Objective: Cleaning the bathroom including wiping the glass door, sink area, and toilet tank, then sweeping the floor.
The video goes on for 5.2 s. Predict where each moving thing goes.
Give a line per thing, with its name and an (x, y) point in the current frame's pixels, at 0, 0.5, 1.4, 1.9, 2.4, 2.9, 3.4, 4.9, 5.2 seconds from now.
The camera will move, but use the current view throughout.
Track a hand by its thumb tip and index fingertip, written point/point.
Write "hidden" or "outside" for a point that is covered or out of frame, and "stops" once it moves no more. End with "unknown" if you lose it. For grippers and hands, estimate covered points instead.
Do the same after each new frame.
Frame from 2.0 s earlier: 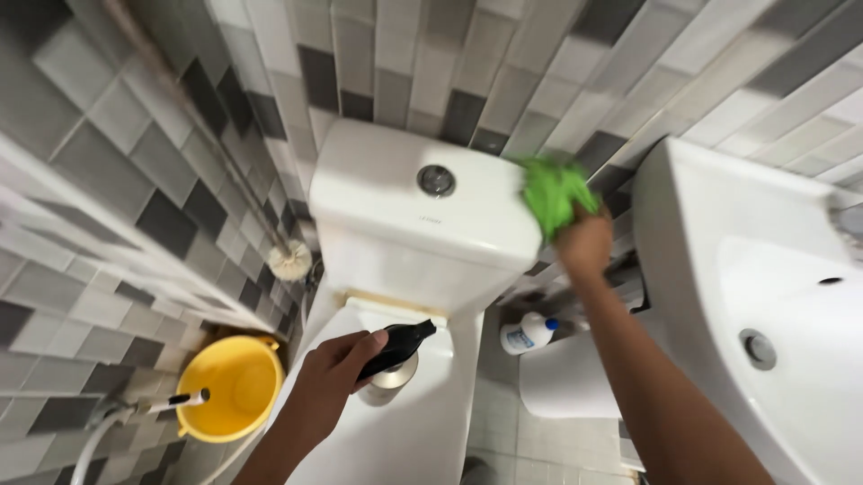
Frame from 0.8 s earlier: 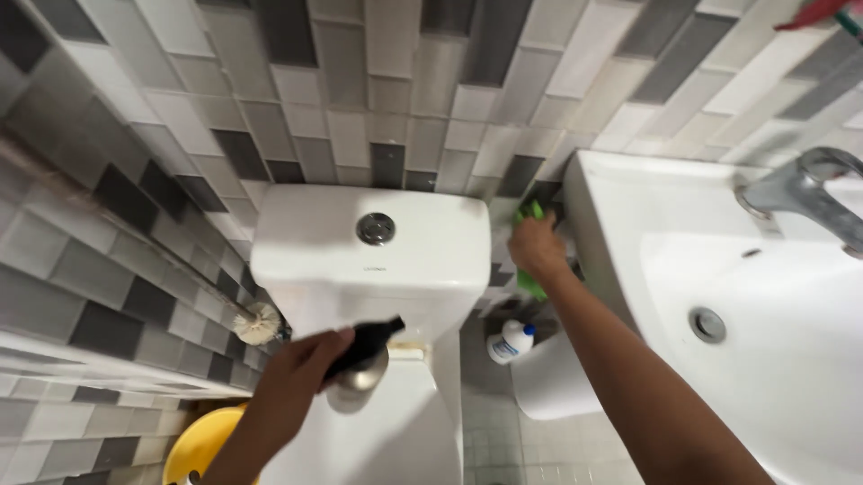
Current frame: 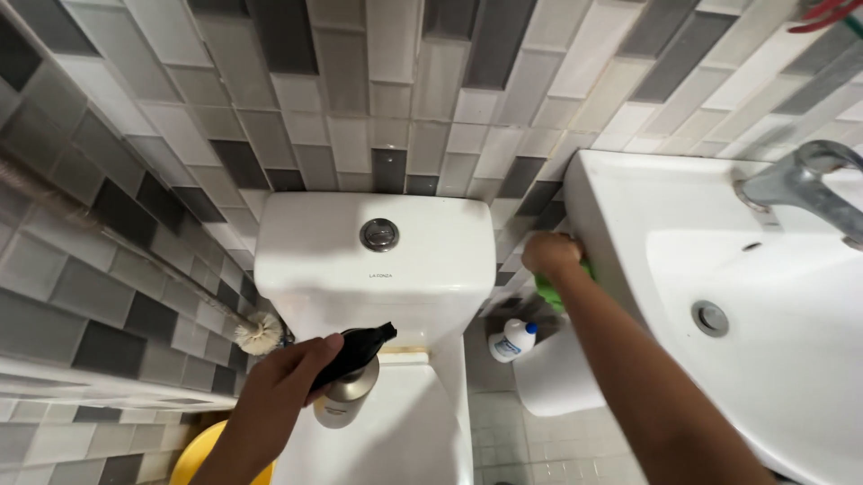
green cleaning cloth: (556, 286) (515, 280) (586, 280) (594, 217) (609, 178) (599, 194) (604, 221) (641, 213) (686, 217)
metal spray bottle with black trigger: (348, 380) (418, 359) (593, 302) (583, 287) (587, 262) (594, 246) (598, 248) (603, 243) (586, 240)
left hand: (334, 334)/(347, 355) (412, 312)/(405, 361) (588, 241)/(571, 294) (583, 225)/(563, 279) (600, 198)/(569, 253) (610, 188)/(577, 243) (616, 192)/(580, 248) (612, 240)/(585, 293) (576, 262)/(555, 313)
right hand: (515, 257)/(528, 243) (475, 262)/(482, 233) (611, 257)/(599, 250) (626, 232)/(618, 217) (616, 198)/(614, 184) (618, 232)/(619, 208) (631, 225)/(628, 215) (613, 215)/(616, 213) (635, 198)/(642, 196)

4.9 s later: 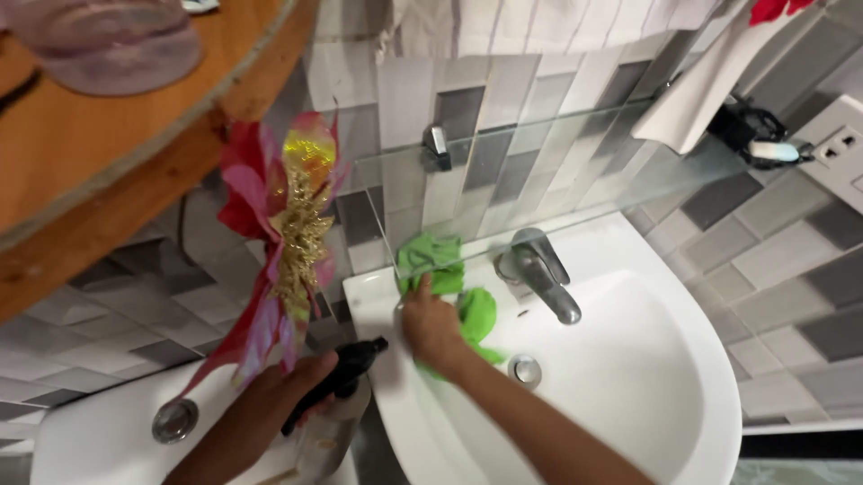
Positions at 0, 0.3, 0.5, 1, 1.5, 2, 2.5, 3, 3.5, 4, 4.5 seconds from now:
green cleaning cloth: (445, 286) (483, 279) (458, 292) (352, 362) (402, 442) (405, 406) (717, 431) (613, 388) (505, 351) (528, 382) outside
metal spray bottle with black trigger: (332, 411) (331, 398) (308, 417) (294, 438) outside outside outside outside outside outside outside
left hand: (326, 419)/(324, 467) (303, 447)/outside (295, 402)/(299, 445) (283, 384)/(285, 431) (317, 423)/(304, 481) (329, 476)/outside outside outside outside outside outside
right hand: (419, 297)/(426, 291) (435, 275)/(444, 267) (441, 296)/(452, 297) (375, 408)/(360, 396) (427, 478)/(412, 441) (425, 445)/(419, 420) (758, 448)/(744, 414) (650, 377)/(622, 348) (537, 364)/(519, 350) (564, 368)/(532, 353) outside

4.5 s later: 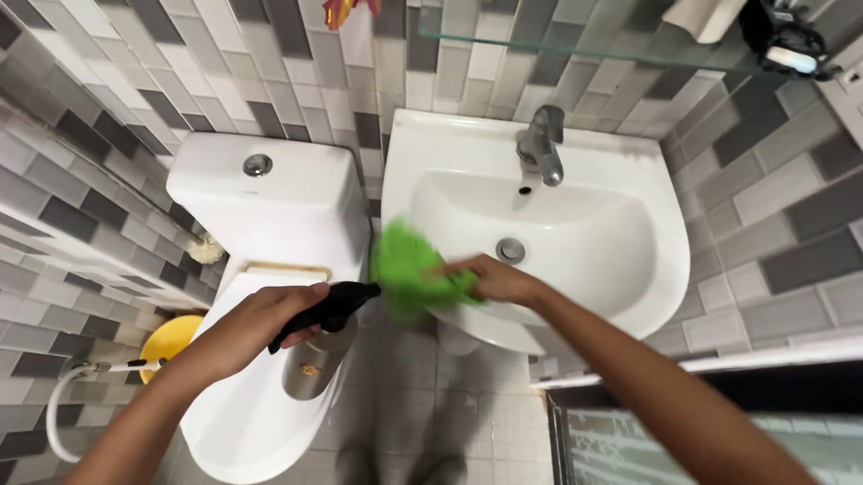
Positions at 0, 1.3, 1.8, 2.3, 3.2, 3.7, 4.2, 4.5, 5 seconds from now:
green cleaning cloth: (415, 272) (516, 450) (502, 447) (585, 198) (483, 313) (495, 223) (440, 137) (481, 100) (441, 153)
metal spray bottle with black trigger: (321, 344) (325, 401) (327, 387) (319, 332) (351, 265) (353, 266) (313, 279) (308, 293) (295, 287)
left hand: (320, 285)/(310, 336) (349, 337)/(319, 375) (348, 323)/(322, 365) (328, 268)/(312, 315) (341, 219)/(346, 260) (340, 213)/(338, 261) (297, 235)/(307, 279) (287, 243)/(294, 291) (283, 237)/(288, 285)
right hand: (483, 296)/(430, 273) (551, 456)/(539, 444) (518, 449)/(524, 407) (576, 259)/(586, 240) (499, 293)/(473, 278) (481, 232)/(475, 232) (442, 166)/(433, 148) (425, 183)/(410, 157) (430, 193)/(423, 184)

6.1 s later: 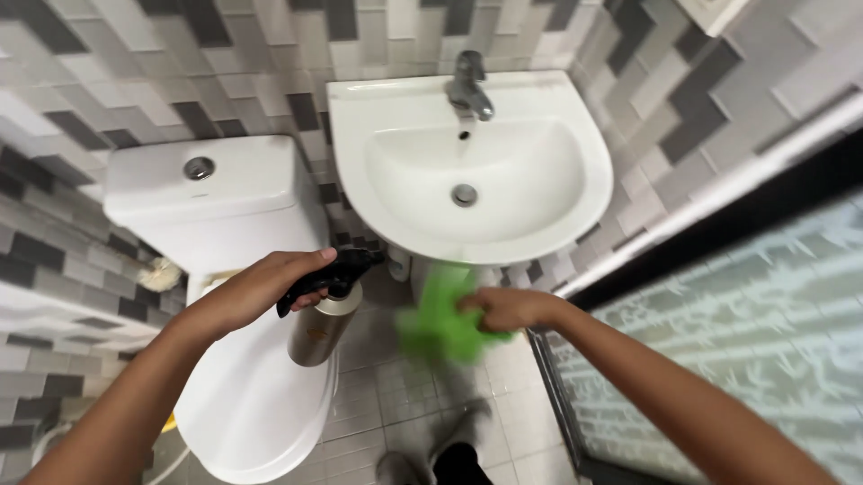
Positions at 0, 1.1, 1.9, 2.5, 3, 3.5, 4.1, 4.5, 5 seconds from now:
green cleaning cloth: (445, 321) (508, 170) (527, 22) (506, 66) (642, 204) (500, 104) (553, 96) (520, 244) (414, 246)
metal spray bottle with black trigger: (325, 313) (427, 259) (472, 102) (465, 92) (469, 93) (433, 92) (422, 109) (417, 124) (381, 123)
left hand: (330, 250)/(310, 297) (442, 182)/(423, 239) (469, 58)/(457, 105) (461, 47)/(452, 92) (480, 50)/(465, 89) (438, 47)/(429, 90) (422, 67)/(416, 111) (405, 78)/(406, 124) (375, 69)/(372, 122)
right hand: (491, 331)/(457, 310) (508, 218)/(517, 181) (515, 52)/(531, 28) (493, 94)/(488, 81) (620, 161)/(628, 160) (499, 117)/(494, 110) (551, 125)/(549, 96) (526, 216)/(526, 218) (420, 251)/(424, 258)

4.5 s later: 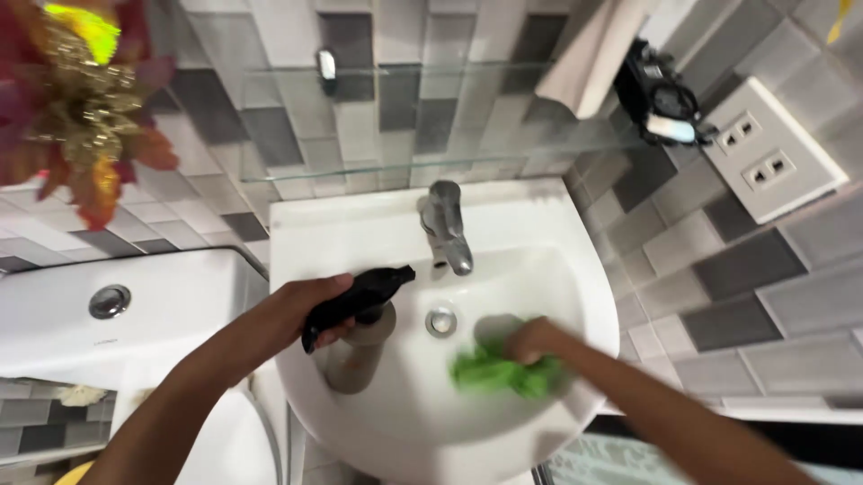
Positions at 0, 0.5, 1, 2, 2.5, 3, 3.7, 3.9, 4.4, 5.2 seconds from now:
green cleaning cloth: (504, 372) (373, 396) (699, 461) (489, 327) outside outside outside outside hidden outside
metal spray bottle with black trigger: (359, 331) (295, 370) (210, 484) outside outside outside hidden hidden hidden outside
left hand: (344, 270)/(345, 325) (287, 300)/(286, 359) (222, 392)/(213, 450) outside outside unknown
right hand: (513, 340)/(513, 337) (379, 408)/(386, 408) (609, 463)/(619, 454) (485, 433)/(492, 390) outside outside outside outside unknown

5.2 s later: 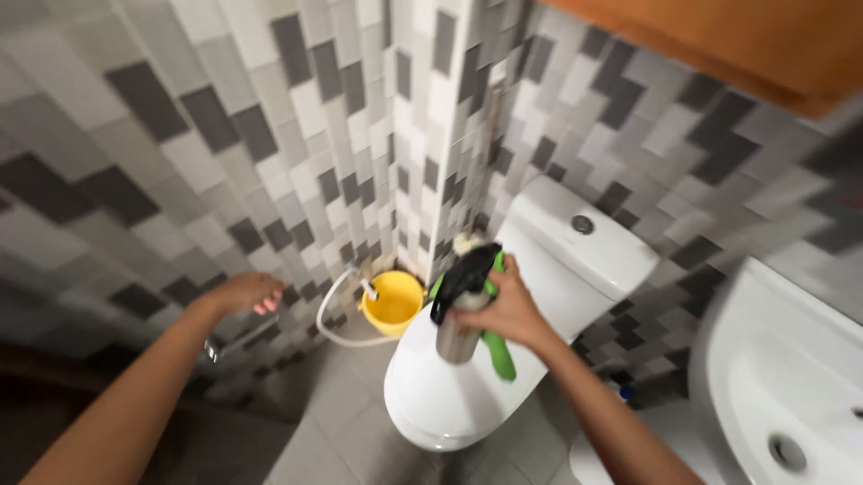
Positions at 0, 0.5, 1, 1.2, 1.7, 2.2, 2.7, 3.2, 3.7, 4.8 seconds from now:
green cleaning cloth: (496, 337) (398, 292) (359, 302) (370, 304) (396, 350) (381, 389) (362, 443) outside outside (599, 339)
metal spray bottle with black trigger: (462, 307) (376, 272) (333, 285) (345, 291) (356, 348) (338, 393) (308, 461) outside outside (585, 295)
dark door with metal knob: (148, 431) (21, 476) outside outside hidden hidden hidden hidden hidden hidden
left hand: (284, 283)/(280, 297) (206, 341)/(187, 350) (231, 381)/(220, 384) (259, 419)/(242, 426) (301, 441)/(281, 458) outside outside outside outside (595, 273)/(568, 281)
right hand: (457, 319)/(461, 275) (375, 286)/(366, 250) (340, 296)/(320, 263) (350, 299)/(323, 267) (361, 355)/(327, 334) (347, 402)/(311, 384) (319, 461)/(272, 448) outside outside (579, 301)/(581, 258)

